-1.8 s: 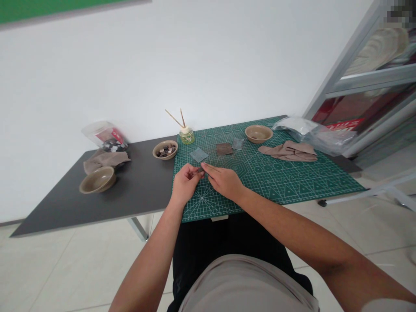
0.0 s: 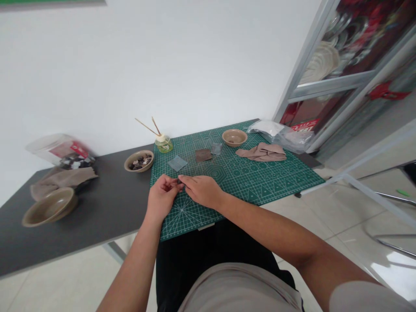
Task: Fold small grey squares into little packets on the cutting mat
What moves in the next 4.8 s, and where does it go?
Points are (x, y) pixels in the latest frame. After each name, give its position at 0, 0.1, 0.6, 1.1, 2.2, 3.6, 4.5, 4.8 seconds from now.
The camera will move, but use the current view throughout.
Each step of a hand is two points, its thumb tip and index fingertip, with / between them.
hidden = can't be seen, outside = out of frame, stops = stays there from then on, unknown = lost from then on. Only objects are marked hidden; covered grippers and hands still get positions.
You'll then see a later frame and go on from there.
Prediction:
small folded grey square: (179, 181) (179, 182) (180, 181) (186, 177) (182, 182) (181, 182) (182, 184) (187, 177)
left hand: (183, 185)/(175, 186) (182, 185)/(175, 187) (183, 186)/(175, 187) (181, 183)/(176, 176) (182, 184)/(177, 186) (182, 187)/(176, 188) (181, 185)/(177, 187) (182, 183)/(176, 181)
right hand: (184, 187)/(178, 178) (184, 187)/(178, 178) (186, 187)/(178, 177) (189, 181)/(184, 174) (188, 188)/(178, 178) (186, 189)/(177, 179) (189, 189)/(176, 179) (192, 181)/(182, 172)

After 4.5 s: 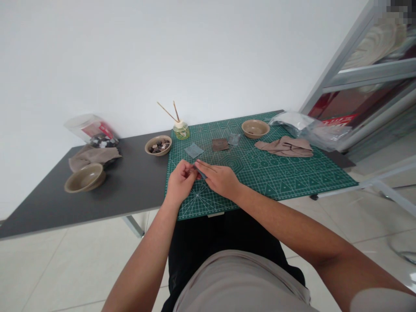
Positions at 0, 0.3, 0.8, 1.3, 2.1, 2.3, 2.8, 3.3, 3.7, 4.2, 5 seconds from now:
small folded grey square: (199, 170) (204, 164) (207, 165) (207, 167) stops
right hand: (205, 175)/(192, 165) (208, 168)/(199, 159) (207, 167)/(200, 163) (205, 168)/(200, 165) (202, 170)/(202, 169) stops

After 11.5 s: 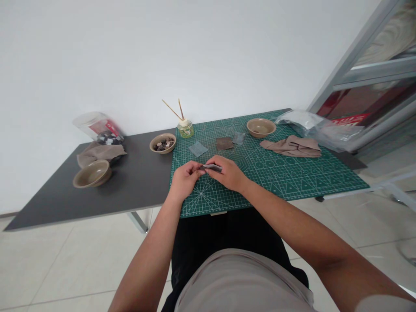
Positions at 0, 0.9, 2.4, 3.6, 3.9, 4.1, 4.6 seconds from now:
small folded grey square: (212, 167) (211, 167) (210, 168) (205, 167) (201, 165) stops
right hand: (206, 171)/(206, 169) (207, 170)/(205, 169) (207, 169)/(206, 170) (209, 170)/(198, 166) (209, 171)/(197, 164) (209, 174)/(194, 166) (210, 171)/(197, 162)

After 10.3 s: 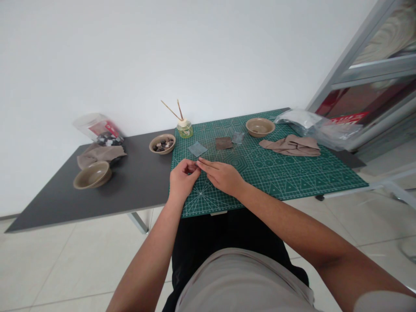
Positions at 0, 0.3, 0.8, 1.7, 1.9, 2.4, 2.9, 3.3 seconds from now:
small folded grey square: (198, 163) (198, 163) (198, 163) (198, 163) (198, 163) (200, 165) (205, 168) (208, 167)

